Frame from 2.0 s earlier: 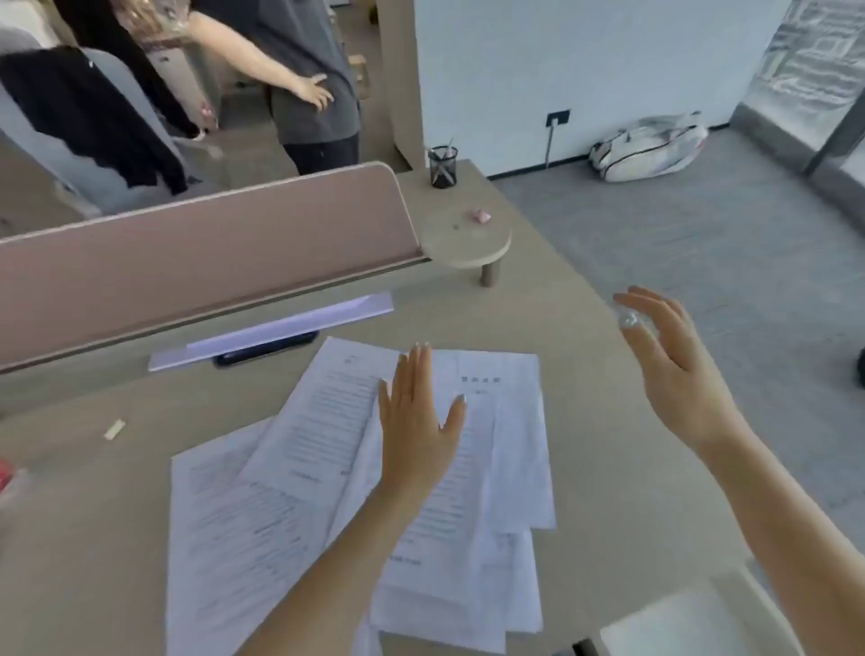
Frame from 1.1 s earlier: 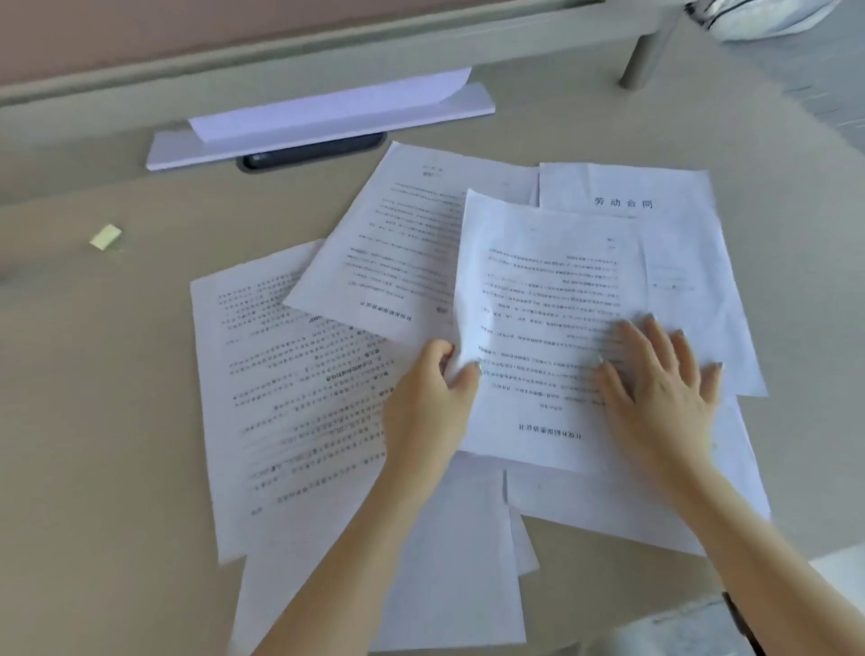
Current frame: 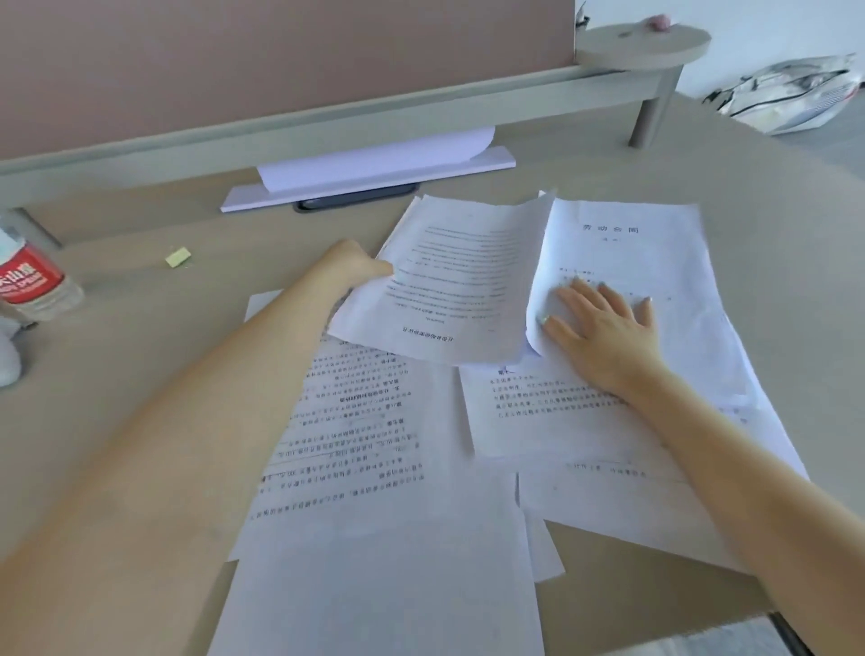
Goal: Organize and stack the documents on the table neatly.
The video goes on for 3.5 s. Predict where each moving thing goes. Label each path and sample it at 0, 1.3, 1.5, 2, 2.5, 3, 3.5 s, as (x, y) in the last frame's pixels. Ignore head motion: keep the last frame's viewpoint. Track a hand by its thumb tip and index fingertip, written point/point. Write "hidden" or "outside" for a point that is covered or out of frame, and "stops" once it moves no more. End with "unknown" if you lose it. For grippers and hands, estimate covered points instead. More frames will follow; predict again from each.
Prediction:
white printed paper documents: (453, 280) (594, 305) (499, 281) (354, 415) (304, 378) (495, 308) (537, 348)
left hand: (393, 272)/(377, 278) (528, 280)/(535, 270) (412, 276)/(432, 268) (250, 432)/(222, 418) (173, 372)/(179, 356) (386, 313)/(382, 299) (467, 336)/(477, 324)
right hand: (546, 317)/(552, 289) (675, 313)/(682, 286) (656, 289)/(655, 258) (409, 416)/(410, 361) (436, 358)/(432, 324) (587, 275)/(570, 272) (614, 330)/(628, 298)

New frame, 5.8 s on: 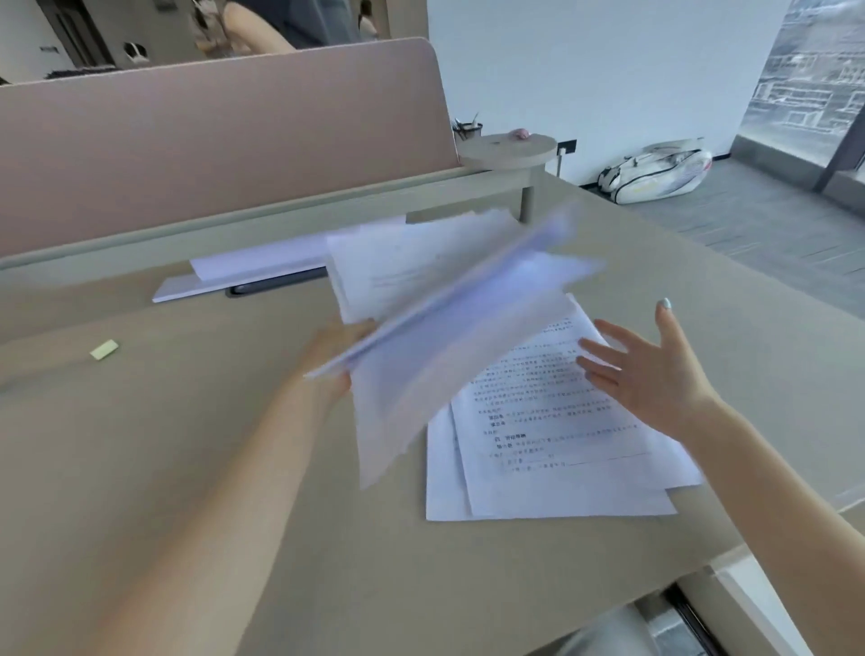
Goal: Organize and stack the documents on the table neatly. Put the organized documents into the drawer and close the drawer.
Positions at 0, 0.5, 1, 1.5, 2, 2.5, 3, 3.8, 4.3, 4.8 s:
white printed paper documents: (439, 311) (552, 391) (525, 397) (496, 369) (416, 203) (411, 207) (426, 280) (679, 425) outside outside
left hand: (378, 322)/(380, 329) (482, 337)/(469, 341) (456, 351)/(459, 353) (438, 326)/(444, 291) (313, 162)/(218, 107) (264, 151)/(270, 146) (284, 193)/(303, 201) (585, 329)/(613, 333) outside outside
right hand: (656, 298)/(590, 319) (615, 346)/(616, 334) (606, 356)/(595, 369) (571, 344)/(567, 347) (534, 181)/(517, 169) (516, 145)/(508, 129) (501, 190)/(501, 176) (802, 394)/(738, 377) outside outside

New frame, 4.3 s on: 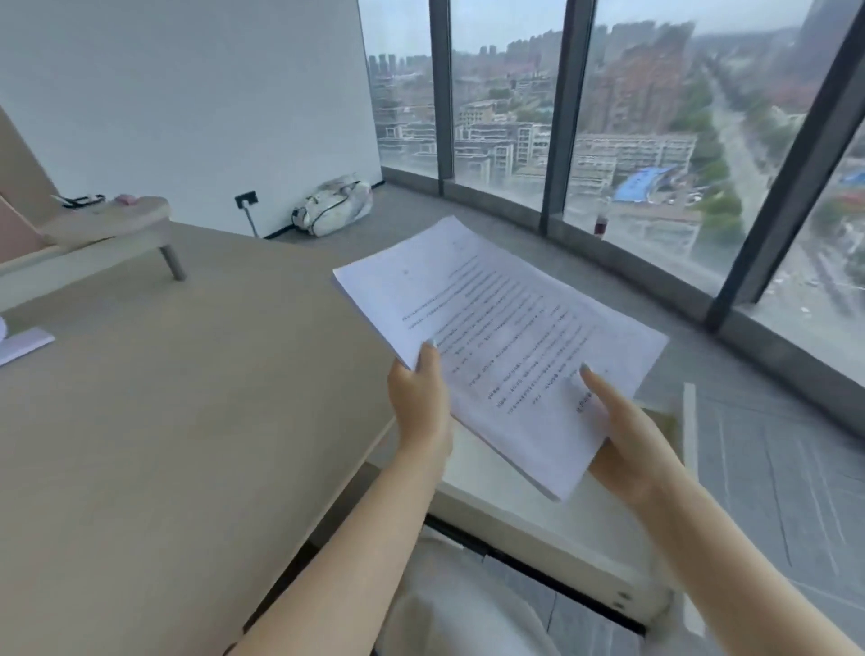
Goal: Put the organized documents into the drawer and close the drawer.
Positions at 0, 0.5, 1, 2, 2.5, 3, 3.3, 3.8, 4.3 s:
white printed paper documents: (503, 345) (569, 424) (543, 434) (536, 459) (524, 468) (524, 468) (524, 468) (524, 468) hidden
light wooden desk drawer: (568, 507) (568, 507) (568, 507) (568, 507) (568, 507) (568, 507) (497, 466) (464, 447) (442, 427)
left hand: (430, 345)/(434, 335) (480, 434)/(487, 416) (495, 438)/(499, 441) (497, 411)/(474, 399) (383, 443)/(368, 404) (370, 458)/(358, 410) (367, 457)/(358, 408) (368, 455)/(358, 406) (360, 455)/(356, 403)
right hand: (590, 364)/(555, 358) (637, 433)/(626, 418) (610, 451)/(604, 442) (604, 456)/(631, 434) (650, 587)/(683, 533) (625, 590)/(642, 556) (541, 565)/(579, 529) (459, 532)/(495, 469) (413, 506)/(437, 450)

